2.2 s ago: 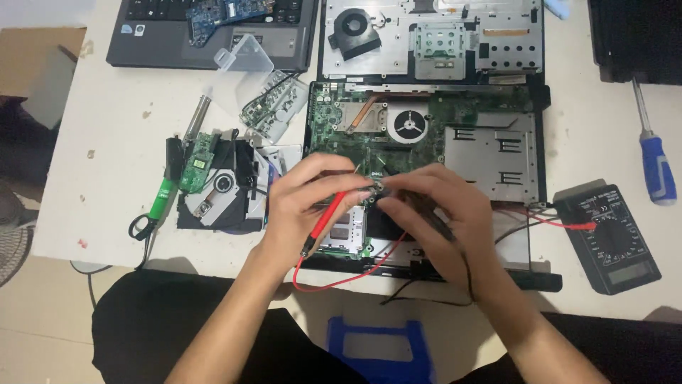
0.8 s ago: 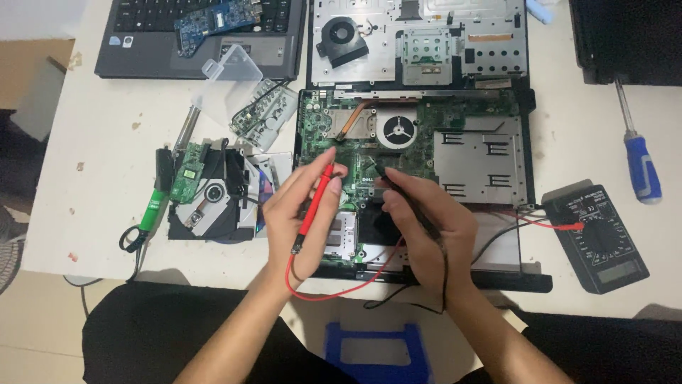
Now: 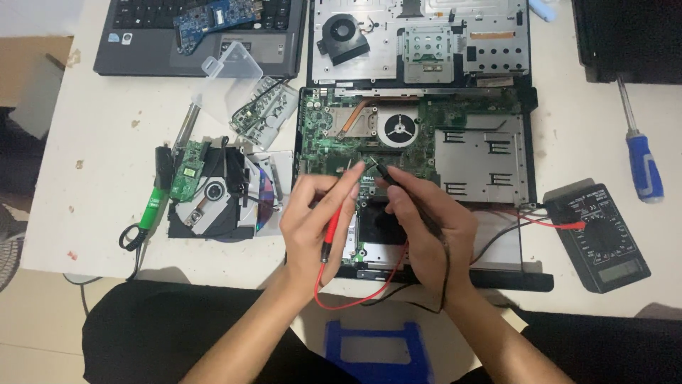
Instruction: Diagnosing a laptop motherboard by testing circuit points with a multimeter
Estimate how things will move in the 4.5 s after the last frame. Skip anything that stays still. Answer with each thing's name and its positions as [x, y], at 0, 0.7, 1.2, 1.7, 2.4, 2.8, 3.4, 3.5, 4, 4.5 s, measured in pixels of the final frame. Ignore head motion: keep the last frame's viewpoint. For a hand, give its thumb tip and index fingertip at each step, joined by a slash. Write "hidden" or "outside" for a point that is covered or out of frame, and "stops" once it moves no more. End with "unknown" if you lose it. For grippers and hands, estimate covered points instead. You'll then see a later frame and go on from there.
red multimeter probe: [334, 221] [339, 212] [363, 197] [352, 201] [330, 172] [340, 183] [339, 190] [339, 190] [338, 191] [359, 180]
black multimeter probe: [409, 199] [415, 208] [404, 197] [404, 184] [372, 176] [367, 180] [362, 182] [362, 182] [361, 183] [421, 175]
left hand: [351, 191]/[361, 166] [325, 216]/[354, 152] [356, 194]/[355, 174] [366, 201]/[358, 187] [325, 167]/[335, 144] [338, 168]/[340, 141] [339, 171]/[342, 148] [339, 170]/[342, 148] [338, 169]/[337, 148] [360, 185]/[362, 163]
right hand: [394, 191]/[391, 167] [389, 195]/[386, 178] [404, 201]/[390, 159] [425, 215]/[392, 158] [382, 190]/[371, 170] [373, 192]/[362, 174] [369, 196]/[360, 176] [369, 196]/[360, 176] [368, 196]/[359, 177] [391, 171]/[390, 157]

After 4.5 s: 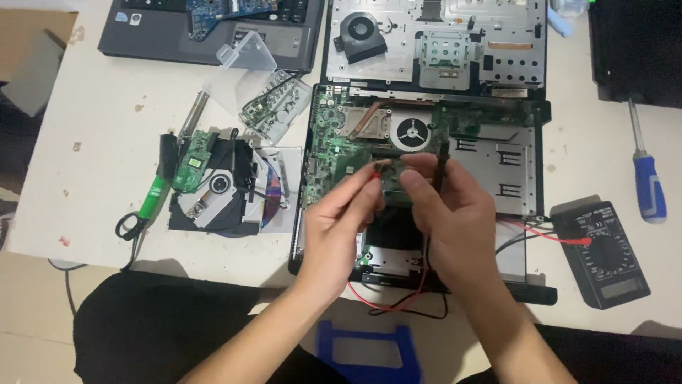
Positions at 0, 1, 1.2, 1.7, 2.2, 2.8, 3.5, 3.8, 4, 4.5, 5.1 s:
red multimeter probe: [374, 181] hidden hidden hidden hidden hidden hidden hidden hidden hidden [364, 217]
black multimeter probe: [438, 181] [439, 189] [438, 190] [440, 178] [430, 182] [434, 188] [426, 189] [425, 189] [425, 191] [436, 182] [458, 176]
small black rectangular piece: [386, 163] [392, 190] [391, 192] [393, 183] [393, 186] [394, 194] hidden hidden hidden hidden [415, 199]
left hand: [375, 187]/[377, 165] [394, 201]/[403, 186] [389, 200]/[398, 188] [383, 192]/[391, 175] [382, 195]/[389, 171] [388, 198]/[389, 188] [378, 210]/[392, 197] [380, 217]/[397, 202] [385, 223]/[396, 206] [398, 211]/[404, 198] [397, 205]/[401, 198]
right hand: [407, 175]/[407, 160] [397, 186]/[403, 178] [396, 186]/[403, 179] [405, 179]/[401, 177] [402, 187]/[397, 185] [402, 194]/[400, 191] [404, 201]/[400, 216] [406, 193]/[404, 218] [404, 200]/[406, 223] [409, 191]/[408, 201] [427, 185]/[424, 194]

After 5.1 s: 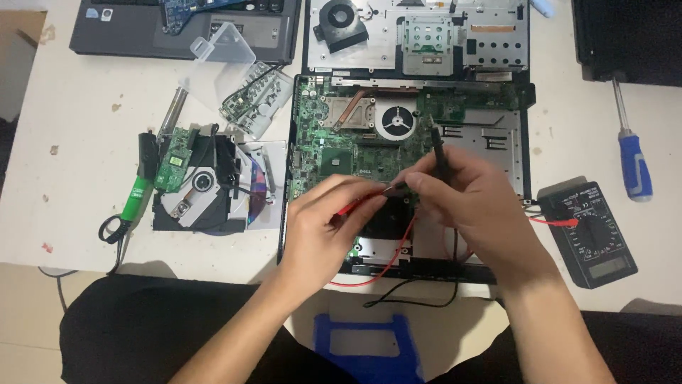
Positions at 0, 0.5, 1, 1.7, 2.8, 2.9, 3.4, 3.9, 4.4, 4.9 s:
red multimeter probe: [346, 211] [348, 211] [345, 212] [344, 217] [346, 218] [347, 219] [343, 193] [338, 190] [319, 190] [298, 173]
black multimeter probe: [441, 165] [442, 164] [436, 167] [423, 176] [408, 199] [408, 203] [488, 157] [498, 156] [475, 144] [466, 160]
small black rectangular piece: [400, 191] [400, 189] [394, 190] [390, 195] hidden hidden hidden [458, 155] stops
left hand: [380, 197]/[383, 190] [382, 201]/[383, 191] [379, 201]/[380, 193] [376, 202]/[376, 191] [357, 215]/[370, 213] [360, 218]/[372, 214] [354, 201]/[364, 177] [347, 192]/[357, 167] [327, 181]/[342, 178] [319, 178]/[327, 158]
right hand: [410, 176]/[408, 185] [407, 175]/[413, 184] [401, 179]/[406, 184] [393, 187]/[394, 194] [383, 204]/[379, 207] [383, 203]/[379, 207] [461, 148]/[463, 162] [478, 153]/[472, 154] [479, 150]/[451, 133] [444, 157]/[422, 152]

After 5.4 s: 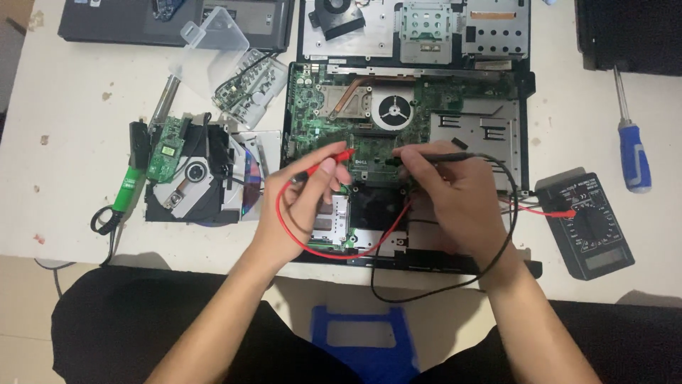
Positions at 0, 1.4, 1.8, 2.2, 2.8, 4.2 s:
black multimeter probe: [435, 158] [431, 160] [428, 162] [410, 171] [412, 173] [419, 169]
left hand: [330, 163]/[347, 146] [329, 152]/[345, 160] [330, 153]/[345, 169] stops
right hand: [410, 152]/[398, 154] [407, 147]/[404, 146] [400, 152]/[399, 148] [387, 163]/[385, 157] [388, 164]/[386, 160] [395, 161]/[389, 159]

